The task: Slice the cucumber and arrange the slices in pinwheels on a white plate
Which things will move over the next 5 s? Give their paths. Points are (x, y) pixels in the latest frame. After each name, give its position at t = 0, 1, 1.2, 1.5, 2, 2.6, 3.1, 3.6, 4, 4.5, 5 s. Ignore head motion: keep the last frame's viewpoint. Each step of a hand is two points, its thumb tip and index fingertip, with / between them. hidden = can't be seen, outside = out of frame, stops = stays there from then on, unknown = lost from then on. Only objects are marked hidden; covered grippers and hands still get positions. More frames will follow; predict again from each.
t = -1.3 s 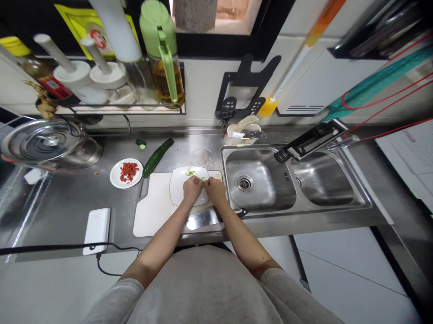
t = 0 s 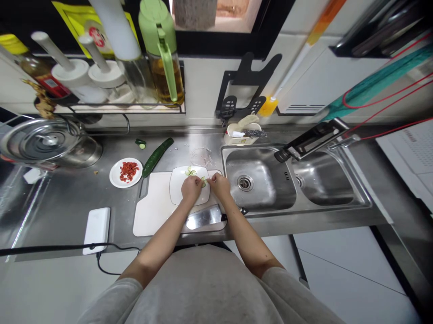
left hand: (202, 181)/(200, 183) (202, 181)/(200, 183) (202, 180)/(201, 184) (203, 181)/(201, 184) (202, 180)/(200, 183) (178, 199)/(177, 196) (172, 211)/(171, 208) (189, 201)/(193, 189) (196, 191)/(201, 182) stops

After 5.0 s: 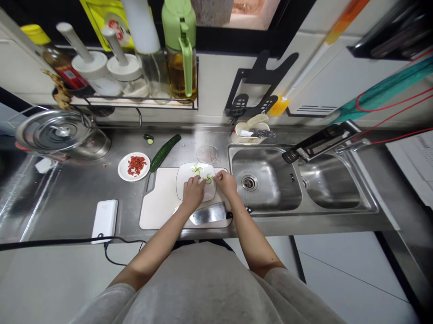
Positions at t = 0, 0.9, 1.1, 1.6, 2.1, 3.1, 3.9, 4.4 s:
left hand: (201, 187)/(207, 179) (177, 215)/(178, 210) (182, 212)/(183, 207) (201, 184)/(208, 179) (202, 184)/(207, 179) (204, 187)/(211, 180) (204, 187)/(210, 179) (205, 180)/(206, 180)
right hand: (215, 177)/(216, 178) (213, 186)/(211, 179) (211, 185)/(209, 178) (210, 185)/(208, 179) (209, 185)/(208, 179) (213, 178)/(213, 178) stops

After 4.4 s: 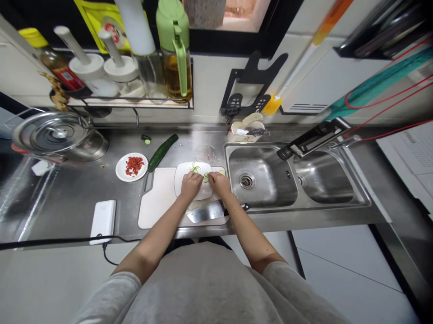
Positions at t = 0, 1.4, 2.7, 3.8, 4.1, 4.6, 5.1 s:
left hand: (202, 179)/(203, 178) (205, 180)/(206, 178) (201, 179)/(202, 177) (172, 206)/(169, 202) (180, 212)/(176, 209) (180, 212)/(180, 208) (180, 213)/(181, 209)
right hand: (210, 176)/(208, 175) (212, 177)/(212, 177) (210, 177)/(210, 178) (228, 180)/(226, 180) (226, 187)/(224, 186) (199, 212)/(198, 210) (188, 215)/(187, 210)

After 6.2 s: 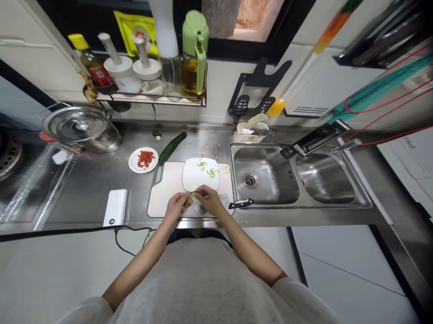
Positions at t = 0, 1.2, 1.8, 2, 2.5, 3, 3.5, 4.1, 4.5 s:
thin cucumber slice: (191, 194) (201, 183) stops
left hand: (190, 191)/(189, 197) (201, 185)/(198, 185) (198, 186)/(197, 186) (199, 186)/(197, 185) (198, 185)/(201, 182) (199, 185)/(202, 182) (199, 185)/(200, 183) (199, 184)/(196, 184) (201, 183)/(195, 183)
right hand: (195, 193)/(196, 195) (203, 186)/(202, 188) (203, 186)/(202, 188) (202, 186)/(203, 187) (203, 186)/(202, 186) (203, 184)/(203, 185) (201, 185)/(203, 185) (201, 183)/(202, 181) (200, 183)/(203, 181)

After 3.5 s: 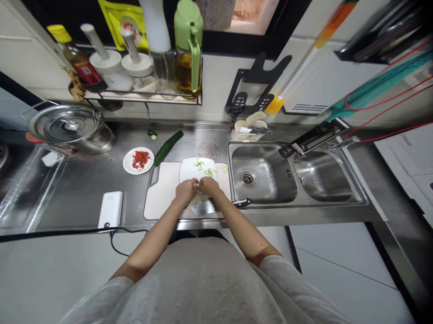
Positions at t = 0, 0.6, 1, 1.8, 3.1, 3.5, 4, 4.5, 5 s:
left hand: (196, 186)/(197, 183) (196, 185)/(193, 184) (198, 183)/(192, 184) (197, 186)/(192, 184) (180, 184)/(180, 185) (185, 204)/(184, 199) (186, 205)/(187, 202) (189, 196)/(189, 204) (191, 201)/(187, 203)
right hand: (198, 186)/(200, 185) (198, 184)/(200, 182) (197, 183)/(200, 181) (199, 185)/(201, 185) (204, 181)/(204, 182) (191, 203)/(190, 201) (190, 204)/(188, 203) (190, 203)/(189, 202) (192, 201)/(192, 201)

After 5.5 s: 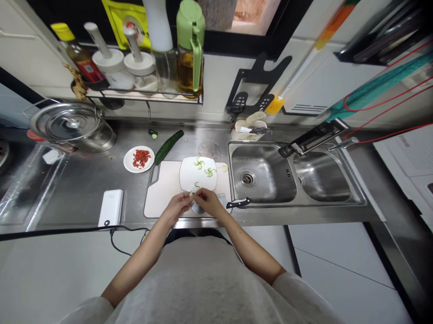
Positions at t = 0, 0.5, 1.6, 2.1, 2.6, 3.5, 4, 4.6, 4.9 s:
thin cucumber slice: (191, 194) (196, 185) stops
left hand: (195, 197)/(192, 198) (197, 188)/(194, 185) (197, 187)/(194, 185) (196, 186)/(194, 187) (196, 186)/(197, 183) stops
right hand: (195, 197)/(196, 199) (199, 185)/(199, 185) stops

